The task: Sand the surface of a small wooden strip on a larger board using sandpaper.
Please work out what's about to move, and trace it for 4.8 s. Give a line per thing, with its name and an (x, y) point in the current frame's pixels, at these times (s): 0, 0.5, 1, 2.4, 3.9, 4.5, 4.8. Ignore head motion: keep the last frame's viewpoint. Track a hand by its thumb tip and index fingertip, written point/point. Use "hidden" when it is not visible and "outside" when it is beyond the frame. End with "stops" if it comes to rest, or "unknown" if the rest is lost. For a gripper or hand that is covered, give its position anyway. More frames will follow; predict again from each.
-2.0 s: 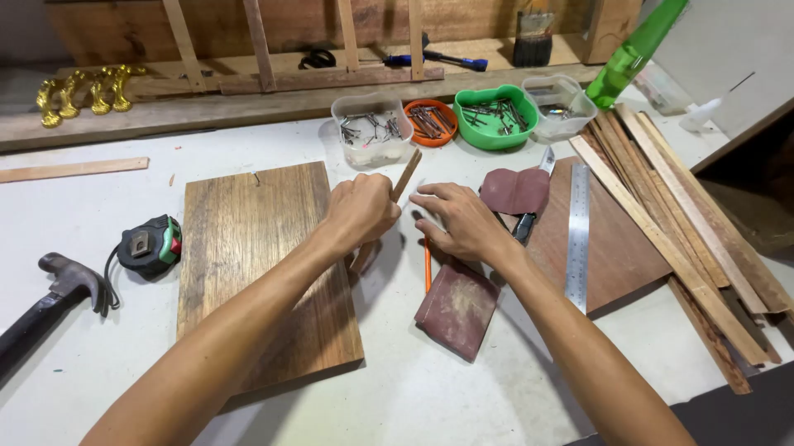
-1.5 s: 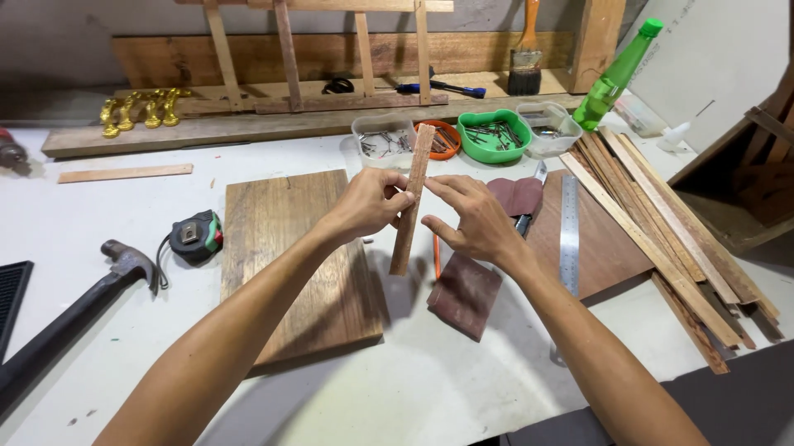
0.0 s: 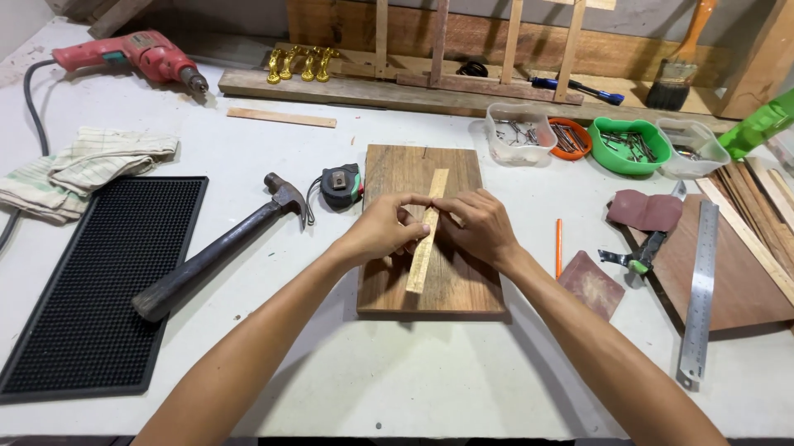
small light wooden strip: (428, 230) (424, 239) (437, 195) stops
black and green tape measure: (341, 185) (341, 185) (341, 185) (341, 185) (350, 158) (418, 197) (415, 190)
left hand: (428, 229)/(432, 203) (437, 265)/(422, 214) (447, 221)/(432, 176) (432, 217)/(424, 206) (361, 166)/(352, 145) (438, 216)/(426, 199) (430, 208)/(419, 198)
right hand: (442, 216)/(438, 203) (445, 230)/(432, 208) (450, 201)/(441, 177) (444, 220)/(440, 194) (368, 157)/(362, 143) (435, 210)/(428, 187) (456, 216)/(448, 191)

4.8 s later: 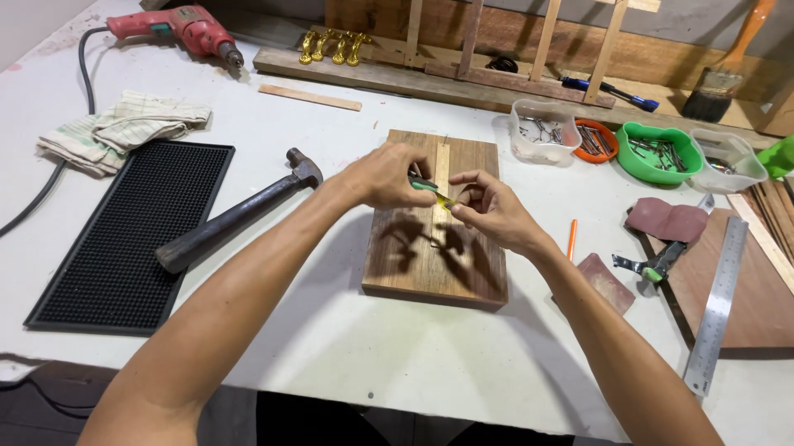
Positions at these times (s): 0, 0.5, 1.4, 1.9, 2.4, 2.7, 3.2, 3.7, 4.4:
small light wooden strip: (442, 186) (442, 186) (442, 186) (442, 186) (442, 186) (442, 186) (442, 186) (441, 179) (442, 212)
black and green tape measure: (416, 181) (412, 189) (373, 210) (362, 211) (397, 216) (410, 210) (429, 216) (424, 225) (429, 207)
left hand: (427, 200)/(419, 190) (423, 201)/(420, 193) (401, 204)/(392, 209) (390, 197)/(378, 209) (404, 179)/(404, 204) (419, 171)/(418, 195) (438, 174)/(414, 207) (420, 180)/(424, 174) (429, 212)/(444, 186)
right hand: (453, 210)/(449, 184) (455, 219)/(460, 223) (491, 179)/(492, 178) (475, 165)/(476, 164) (435, 198)/(440, 166) (435, 198)/(438, 176) (443, 191)/(434, 171) (441, 193)/(434, 170) (443, 199)/(428, 180)

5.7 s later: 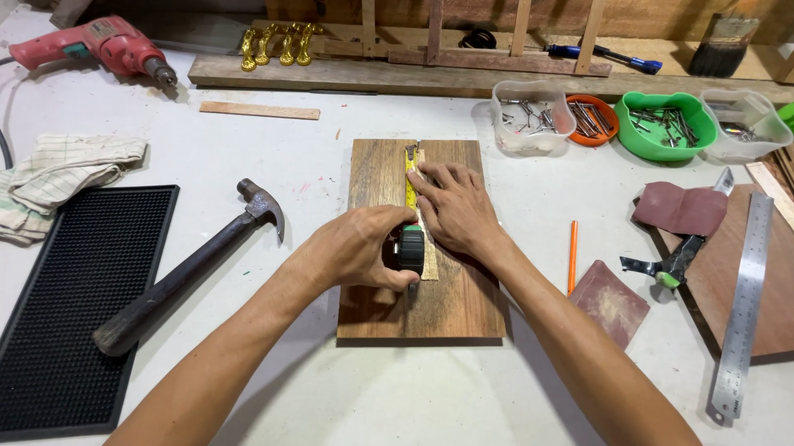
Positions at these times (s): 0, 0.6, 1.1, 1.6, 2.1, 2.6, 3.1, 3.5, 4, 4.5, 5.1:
small light wooden strip: (426, 219) (422, 217) (417, 214) (409, 220) (398, 222) stops
black and green tape measure: (407, 248) (410, 245) (386, 253) (362, 243) (355, 225) (353, 231) (355, 234) (356, 231) stops
left hand: (414, 278)/(411, 218) (447, 249)/(398, 245) (388, 251)/(380, 245) (363, 248)/(363, 236) (357, 235)/(360, 221) (350, 231)/(374, 220) (355, 234)/(369, 228) (352, 240)/(373, 228) (360, 230)/(374, 229) (366, 220)/(368, 227) (360, 234)/(369, 229)
right hand: (420, 200)/(412, 172) (419, 203)/(408, 176) (415, 218)/(417, 169) (418, 232)/(424, 200) (417, 221)/(437, 209) (415, 223)/(435, 217) (459, 220)/(461, 217) (496, 229)/(489, 223) (421, 221)/(418, 214) (409, 220)/(407, 215) (421, 228)/(415, 222)

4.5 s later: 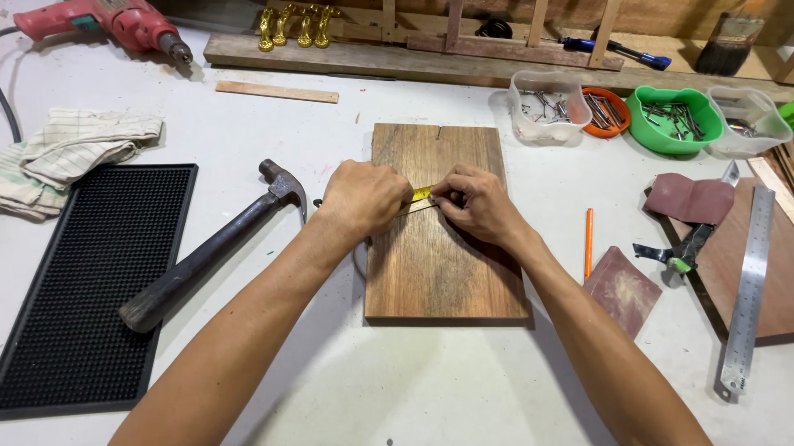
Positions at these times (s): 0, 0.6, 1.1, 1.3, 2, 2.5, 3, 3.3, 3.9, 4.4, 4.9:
black and green tape measure: (390, 203) (390, 201) (384, 192) (382, 189) (400, 193) (384, 200) (322, 158) (315, 157) stops
left hand: (395, 199)/(395, 206) (388, 213)/(396, 209) (395, 207)/(391, 190) (395, 211)/(386, 185) (419, 195)/(405, 193) (398, 208)/(388, 199) (332, 165)/(323, 141) (328, 157)/(318, 141) (368, 173)/(362, 131) (519, 210)/(527, 174) (735, 279)/(748, 248)
right hand: (437, 200)/(434, 195) (449, 209)/(443, 203) (454, 194)/(454, 167) (457, 193)/(461, 187) (497, 190)/(505, 194) (406, 210)/(402, 191) (357, 176)/(337, 147) (346, 175)/(332, 145) (404, 179)/(397, 132) (564, 225)/(571, 172) (791, 306)/outside

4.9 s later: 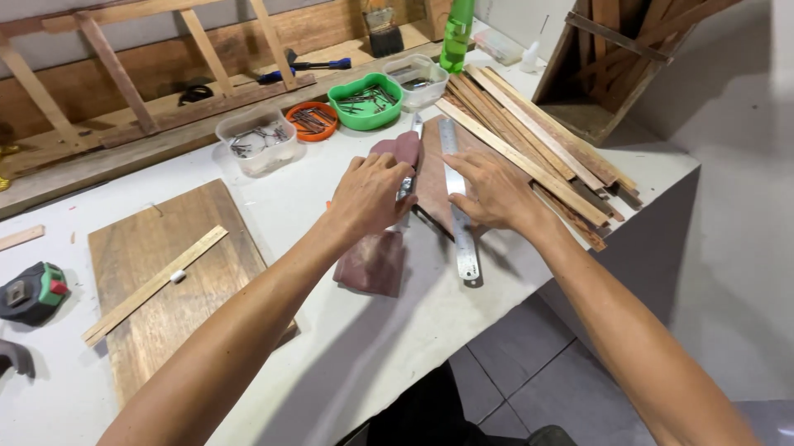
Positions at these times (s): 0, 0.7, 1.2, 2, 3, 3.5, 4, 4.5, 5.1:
small light wooden strip: (159, 284) (159, 284) (159, 284) (159, 284) (155, 273) (144, 257) (129, 270) stops
steel ruler: (457, 196) (470, 189) (470, 180) (245, 217) (160, 314) (173, 315) (173, 309) stops
small white chalk piece: (177, 276) (177, 276) (177, 276) (177, 276) (177, 276) (170, 269) (168, 269) (151, 252) (144, 252)
left hand: (412, 200)/(407, 174) (482, 216)/(463, 191) (478, 208)/(477, 197) (244, 259)/(253, 261) (109, 286)/(96, 260) (122, 278)/(114, 262) (128, 271)/(119, 265) stops
right hand: (455, 198)/(445, 155) (484, 223)/(475, 188) (479, 204)/(479, 166) (242, 215)/(230, 196) (161, 268)/(156, 257) (172, 264)/(165, 259) (168, 270)/(174, 268) (154, 249)/(155, 248) (147, 253)/(143, 246)

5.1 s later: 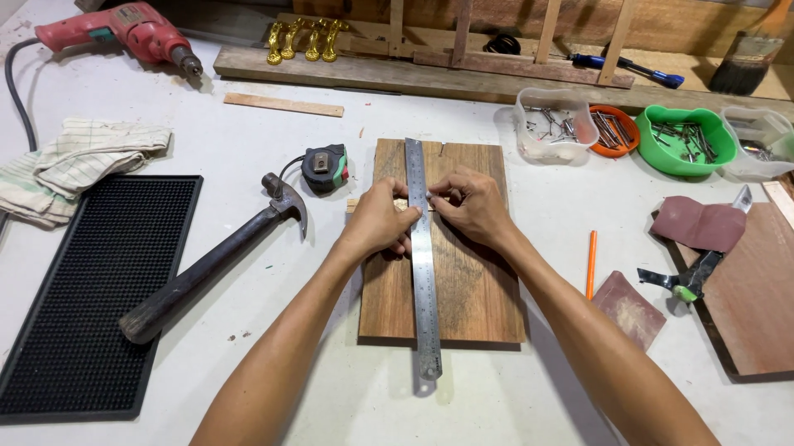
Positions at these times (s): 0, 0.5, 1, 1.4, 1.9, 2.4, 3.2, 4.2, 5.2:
steel ruler: (422, 253) (419, 253) (418, 251) (416, 255) (415, 272) (535, 316) (562, 323) (558, 316) (558, 316)
small white chalk piece: (431, 197) (430, 193) (429, 197) (438, 212) (443, 222) (449, 239) (449, 239) (443, 238) hidden
left hand: (419, 210)/(407, 198) (418, 210)/(406, 198) (418, 208)/(407, 198) (417, 209)/(405, 198) (414, 211)/(404, 198) (527, 243)/(516, 223) (546, 258)/(532, 248) (437, 229)/(438, 224) (449, 223)/(442, 217)
right hand: (433, 199)/(432, 191) (433, 195)/(435, 190) (435, 198)/(433, 194) (443, 211)/(443, 207) (447, 225)/(440, 212) (527, 263)/(525, 221) (545, 283)/(546, 258) (446, 233)/(451, 228) (486, 242)/(482, 220)

